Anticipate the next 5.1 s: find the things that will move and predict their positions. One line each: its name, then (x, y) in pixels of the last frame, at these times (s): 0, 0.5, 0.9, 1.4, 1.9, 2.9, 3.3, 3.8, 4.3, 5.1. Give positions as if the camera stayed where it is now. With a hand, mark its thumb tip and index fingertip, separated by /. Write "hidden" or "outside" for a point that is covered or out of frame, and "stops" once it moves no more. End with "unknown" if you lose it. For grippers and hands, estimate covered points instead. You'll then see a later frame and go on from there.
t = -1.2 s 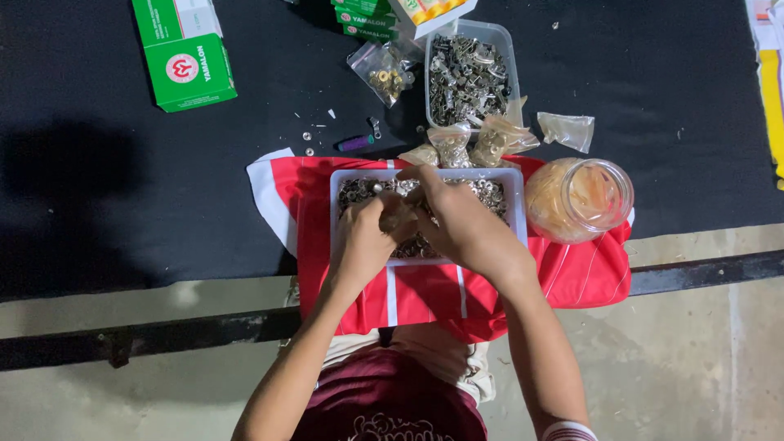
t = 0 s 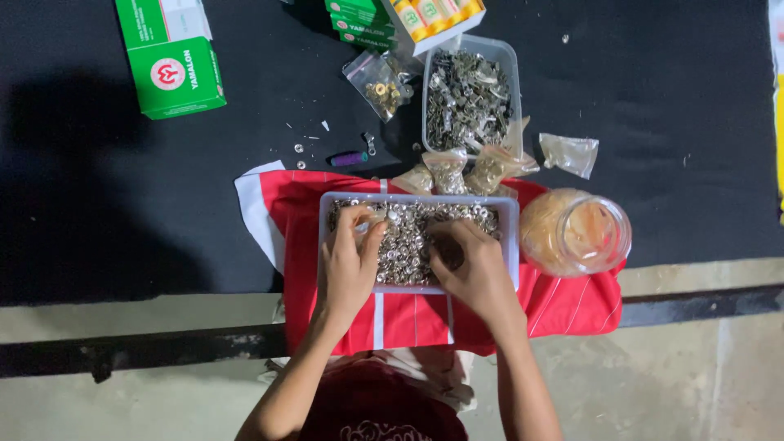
small clear plastic bag of metal snaps: (371, 222) (372, 226) (385, 241) (385, 244) (390, 258) (388, 259) (385, 255) (382, 259) (389, 260) (384, 235)
small silver snap fastener: hidden hidden hidden (434, 236) (421, 244) (415, 241) (416, 237) (416, 242) hidden hidden
left hand: (384, 225)/(373, 217) (388, 224)/(374, 216) (424, 261)/(388, 223) (409, 245)/(396, 237) (415, 259)/(417, 239) (415, 248)/(420, 233) (407, 251)/(414, 228) (409, 256)/(412, 240) (408, 263)/(406, 238) (384, 245)/(380, 221)
right hand: (429, 254)/(428, 233) (437, 245)/(433, 233) (441, 244)/(434, 234) (431, 245)/(431, 231) (421, 257)/(422, 240) (421, 246)/(422, 236) (418, 249)/(417, 230) (421, 252)/(418, 242) (403, 267)/(405, 258) (409, 243)/(420, 212)

